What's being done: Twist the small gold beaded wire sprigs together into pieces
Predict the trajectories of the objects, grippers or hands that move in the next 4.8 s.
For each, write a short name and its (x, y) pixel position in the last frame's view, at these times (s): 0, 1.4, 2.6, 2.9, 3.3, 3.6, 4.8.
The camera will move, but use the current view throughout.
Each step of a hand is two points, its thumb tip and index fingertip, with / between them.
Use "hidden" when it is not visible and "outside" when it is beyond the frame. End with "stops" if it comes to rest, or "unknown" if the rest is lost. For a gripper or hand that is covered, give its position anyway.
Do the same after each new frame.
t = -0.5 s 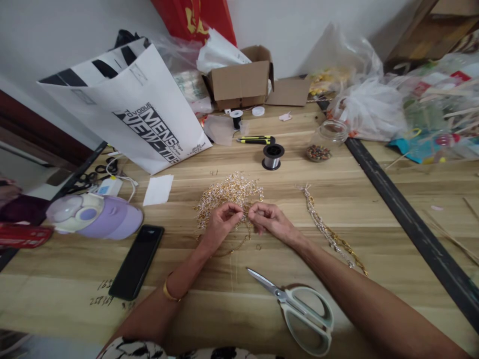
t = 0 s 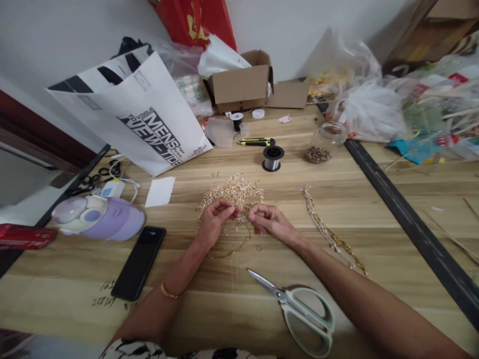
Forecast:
left hand: (236, 209)/(233, 208) (243, 214)/(245, 212) (245, 215)/(244, 211) (238, 216)/(246, 209) (229, 214)/(244, 207) (227, 213)/(242, 208) (244, 213)/(243, 213)

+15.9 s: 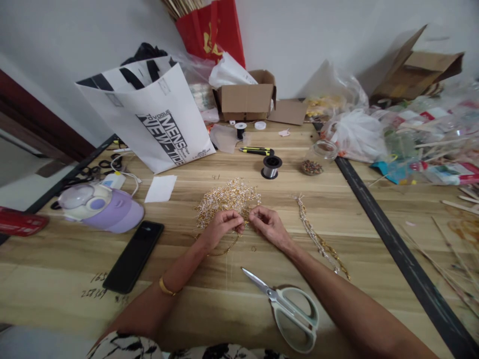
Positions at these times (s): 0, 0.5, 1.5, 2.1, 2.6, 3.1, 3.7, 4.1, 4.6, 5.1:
left hand: (247, 219)/(244, 228) (248, 220)/(244, 227) (248, 219)/(243, 223) (245, 216)/(241, 221) (245, 217)/(242, 219) (243, 217)/(242, 219) (242, 217)/(241, 220) (241, 215)/(239, 218) (243, 216)/(240, 220) (249, 224)/(245, 223)
right hand: (248, 217)/(251, 223) (249, 216)/(251, 222) (245, 223)/(246, 225) (246, 223)/(247, 226) (245, 225)/(246, 228) (244, 227)/(245, 229) (243, 228)/(244, 229) (245, 224)/(245, 223) (251, 217)/(249, 216) (248, 222)/(248, 221)

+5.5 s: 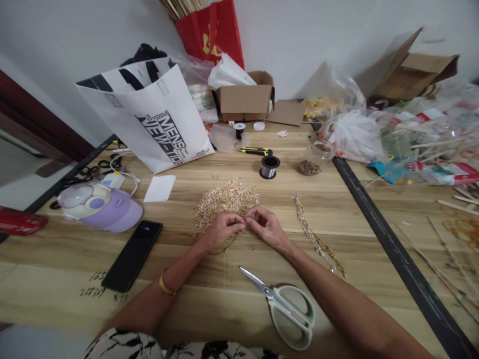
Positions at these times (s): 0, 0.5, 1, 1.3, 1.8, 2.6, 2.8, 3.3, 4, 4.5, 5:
left hand: (247, 227)/(246, 229) (249, 228)/(244, 230) (244, 218)/(241, 222) (244, 219)/(242, 223) (244, 219)/(242, 223) (243, 219)/(239, 222) (242, 220)/(238, 221) (242, 221)/(238, 220) (243, 221)/(241, 221) (243, 222)/(246, 225) (244, 222)/(246, 226)
right hand: (246, 220)/(247, 220) (247, 218)/(248, 218) (244, 222)/(243, 219) (244, 221)/(243, 221) (246, 219)/(245, 221) (246, 222)/(245, 225) (244, 225)/(243, 229) (243, 225)/(242, 228) (243, 222)/(242, 219) (245, 217)/(242, 215) (246, 220)/(239, 218)

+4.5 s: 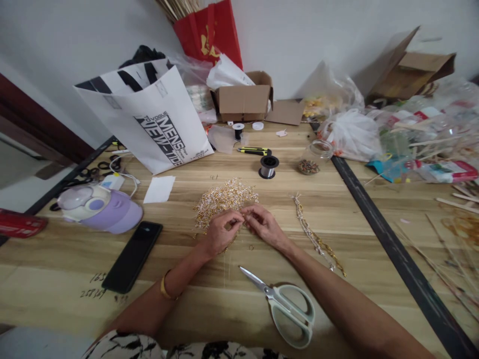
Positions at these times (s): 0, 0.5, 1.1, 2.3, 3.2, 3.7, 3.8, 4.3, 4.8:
left hand: (243, 222)/(245, 225) (243, 222)/(245, 226) (242, 222)/(245, 224) (241, 220)/(242, 224) (243, 222)/(242, 225) (239, 218)/(239, 223) (239, 218)/(237, 222) stops

